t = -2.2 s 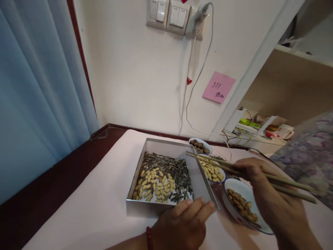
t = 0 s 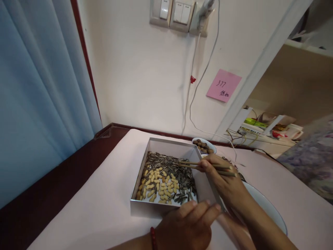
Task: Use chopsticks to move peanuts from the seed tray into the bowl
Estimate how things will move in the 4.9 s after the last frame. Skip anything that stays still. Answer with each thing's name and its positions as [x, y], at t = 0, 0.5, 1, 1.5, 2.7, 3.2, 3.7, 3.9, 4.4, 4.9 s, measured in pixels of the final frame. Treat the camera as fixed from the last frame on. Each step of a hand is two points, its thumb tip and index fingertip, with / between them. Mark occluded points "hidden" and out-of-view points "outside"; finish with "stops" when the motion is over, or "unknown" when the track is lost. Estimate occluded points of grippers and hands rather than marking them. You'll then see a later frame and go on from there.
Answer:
pair of wooden chopsticks: [206, 167] [197, 162] [258, 168] [278, 172] [207, 168] [284, 170] [214, 170] [203, 166] [210, 169] [277, 171]
right hand: [202, 160]/[201, 170] [193, 155]/[193, 165] [258, 160]/[245, 164] [281, 163]/[265, 164] [202, 159]/[202, 171] [290, 161]/[277, 165] [210, 163]/[209, 173] [197, 159]/[200, 170] [206, 162]/[207, 174] [277, 161]/[267, 164]

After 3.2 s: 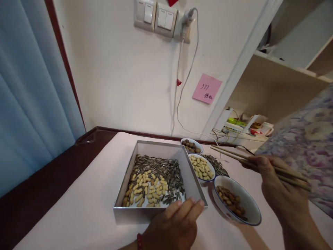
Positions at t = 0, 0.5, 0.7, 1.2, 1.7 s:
pair of wooden chopsticks: [256, 165] [198, 169] [188, 166] [194, 168] [250, 165]
right hand: [260, 156]/[250, 160] [194, 163]/[194, 173] [183, 160]/[186, 171] [191, 163]/[192, 173] [250, 156]/[243, 160]

